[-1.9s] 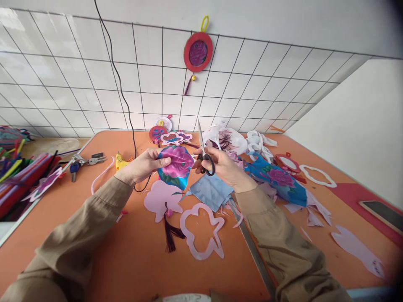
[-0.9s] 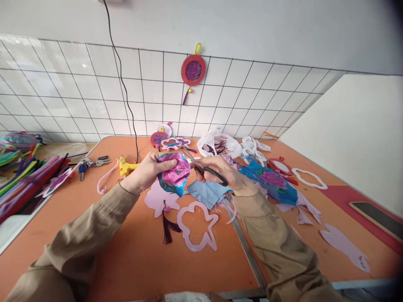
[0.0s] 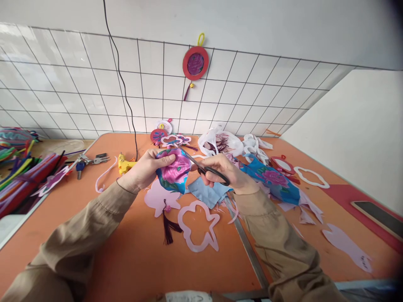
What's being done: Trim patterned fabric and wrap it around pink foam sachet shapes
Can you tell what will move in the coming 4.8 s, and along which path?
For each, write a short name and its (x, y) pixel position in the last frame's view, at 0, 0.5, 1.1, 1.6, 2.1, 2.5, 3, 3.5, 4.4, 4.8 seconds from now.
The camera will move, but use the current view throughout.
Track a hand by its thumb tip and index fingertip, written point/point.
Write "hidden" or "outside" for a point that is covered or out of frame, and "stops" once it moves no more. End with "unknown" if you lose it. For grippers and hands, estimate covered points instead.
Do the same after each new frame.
pink and blue floral fabric piece: (174, 169) (174, 169) (170, 173) (168, 173) (169, 163) (175, 165) (173, 178) (171, 188) (168, 187) (165, 187)
black-handled scissors: (201, 167) (200, 168) (202, 169) (203, 167) (200, 155) (194, 158) (189, 160) (186, 176) (188, 166) (194, 169)
left hand: (178, 157)/(178, 159) (178, 157)/(175, 163) (178, 159)/(169, 166) (176, 162)/(169, 167) (172, 151)/(172, 156) (170, 149)/(177, 150) (174, 171)/(172, 170) (176, 187)/(171, 187) (171, 182)/(166, 179) (167, 182)/(161, 179)
right hand: (202, 174)/(189, 172) (199, 177)/(190, 174) (199, 179)/(193, 176) (200, 177)/(195, 172) (193, 166)/(196, 159) (186, 175)/(187, 161) (181, 176)/(182, 164) (180, 187)/(176, 175) (179, 181)/(178, 166) (185, 178)/(186, 172)

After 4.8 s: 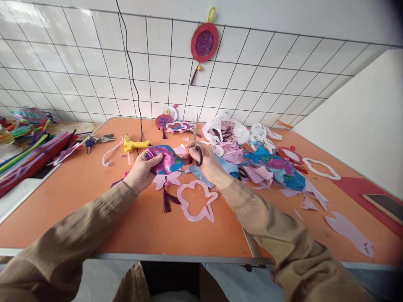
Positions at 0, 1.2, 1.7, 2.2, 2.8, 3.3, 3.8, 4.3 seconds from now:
pink and blue floral fabric piece: (166, 159) (174, 173) (169, 173) (172, 178) stops
black-handled scissors: (195, 144) (188, 157) (194, 171) (195, 180) stops
left hand: (167, 154)/(162, 153) (179, 171)/(180, 171) (172, 169)/(169, 171) (174, 174)/(171, 175) (175, 175)/(172, 175) stops
right hand: (186, 150)/(187, 148) (180, 163)/(182, 159) (197, 176)/(185, 177) (199, 186)/(187, 186) (200, 187)/(187, 186) (201, 185)/(191, 188) (201, 187)/(188, 186) (201, 188)/(192, 189)

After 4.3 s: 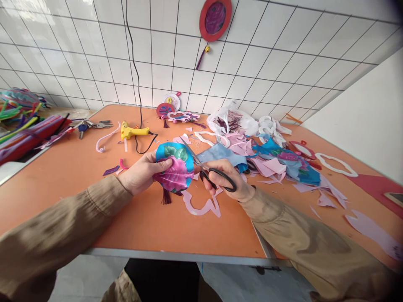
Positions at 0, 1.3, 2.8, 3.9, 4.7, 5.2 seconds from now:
pink and blue floral fabric piece: (174, 166) (169, 165) (161, 157) (163, 154) stops
left hand: (177, 162)/(174, 163) (174, 169)/(173, 163) (163, 157)/(165, 147) (161, 153)/(160, 151) (163, 149)/(159, 148) (164, 149)/(161, 146)
right hand: (207, 174)/(195, 178) (201, 175)/(193, 177) (200, 180)/(197, 180) (197, 178)/(194, 179) (195, 180)/(192, 181) (201, 181)/(192, 183)

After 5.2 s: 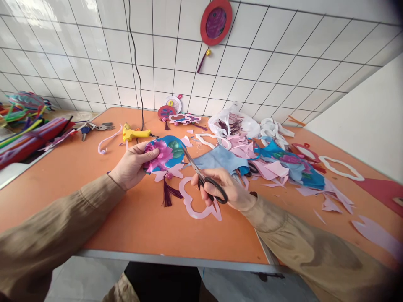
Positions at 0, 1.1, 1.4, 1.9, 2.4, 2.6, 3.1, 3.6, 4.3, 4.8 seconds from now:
pink and blue floral fabric piece: (164, 154) (170, 164) (171, 165) (170, 164) (170, 164) (170, 164) (168, 162) (167, 160) (163, 158) (164, 158)
left hand: (165, 151)/(162, 149) (171, 160)/(169, 142) (172, 161)/(170, 143) (170, 159)/(169, 142) (171, 159)/(169, 142) (171, 159)/(168, 142) (170, 157)/(166, 141) (169, 156)/(165, 141) (162, 151)/(161, 139) (160, 151)/(156, 154)

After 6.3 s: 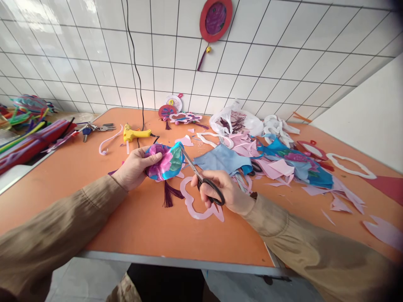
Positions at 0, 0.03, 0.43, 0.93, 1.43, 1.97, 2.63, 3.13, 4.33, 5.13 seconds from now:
right hand: (197, 183)/(193, 187) (197, 183)/(193, 187) (196, 185)/(193, 189) (204, 188)/(195, 191) (204, 188)/(193, 189) (203, 186)/(194, 188) (202, 187)/(195, 189) (201, 186)/(196, 190) (201, 188)/(195, 191) (199, 189)/(196, 190)

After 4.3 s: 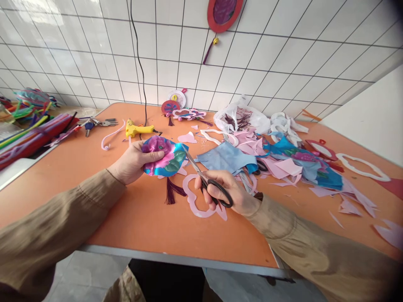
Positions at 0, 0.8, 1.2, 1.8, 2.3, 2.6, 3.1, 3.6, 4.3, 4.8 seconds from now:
pink and blue floral fabric piece: (164, 157) (166, 159) (164, 157) (160, 157) (158, 156) (160, 156) (153, 144) (155, 147) (156, 150) (155, 151)
black-handled scissors: (203, 178) (203, 176) (204, 178) (202, 180) (202, 179) (202, 177) (205, 179) (238, 144) (221, 163) (220, 156)
left hand: (169, 154)/(167, 149) (170, 156)/(167, 153) (169, 154)/(165, 151) (163, 148)/(163, 146) (163, 147)/(163, 146) (165, 149)/(163, 149) (155, 137)/(153, 137) (156, 140)/(154, 138) (158, 143)/(157, 141) (157, 142)/(154, 143)
right hand: (205, 186)/(198, 188) (203, 186)/(200, 188) (199, 187)/(200, 189) (195, 195)/(199, 192) (194, 194)/(198, 191) (196, 188)/(199, 190) (194, 187)/(201, 173) (242, 153)/(239, 144) (221, 169)/(222, 164) (223, 161)/(218, 156)

